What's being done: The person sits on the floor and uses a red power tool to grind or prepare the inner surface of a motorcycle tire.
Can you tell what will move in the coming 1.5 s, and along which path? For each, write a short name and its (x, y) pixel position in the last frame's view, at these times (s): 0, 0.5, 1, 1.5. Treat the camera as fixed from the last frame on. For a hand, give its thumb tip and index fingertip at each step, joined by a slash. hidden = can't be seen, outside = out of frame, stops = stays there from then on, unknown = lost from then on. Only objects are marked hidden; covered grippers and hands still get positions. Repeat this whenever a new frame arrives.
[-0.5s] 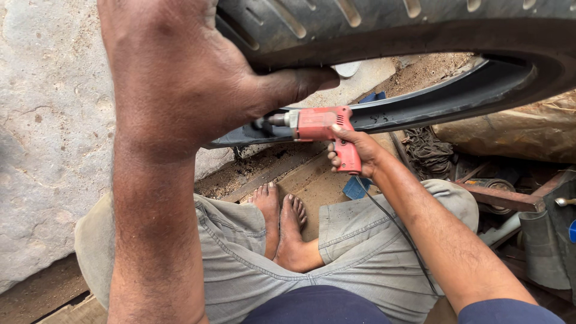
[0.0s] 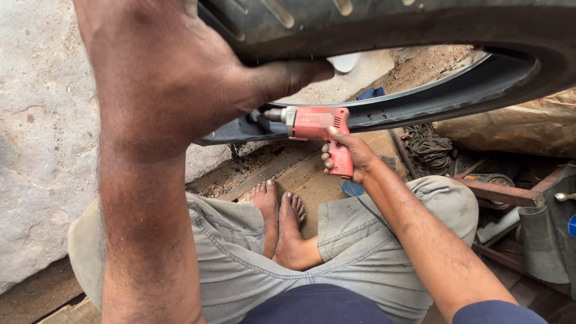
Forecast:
red power drill: (322, 129) (335, 130) (336, 133) (341, 134)
black motorcycle tire: (378, 31) (395, 50) (407, 54) (424, 58)
left hand: (280, 82)/outside (294, 95)/outside (288, 106)/outside (299, 122)/outside

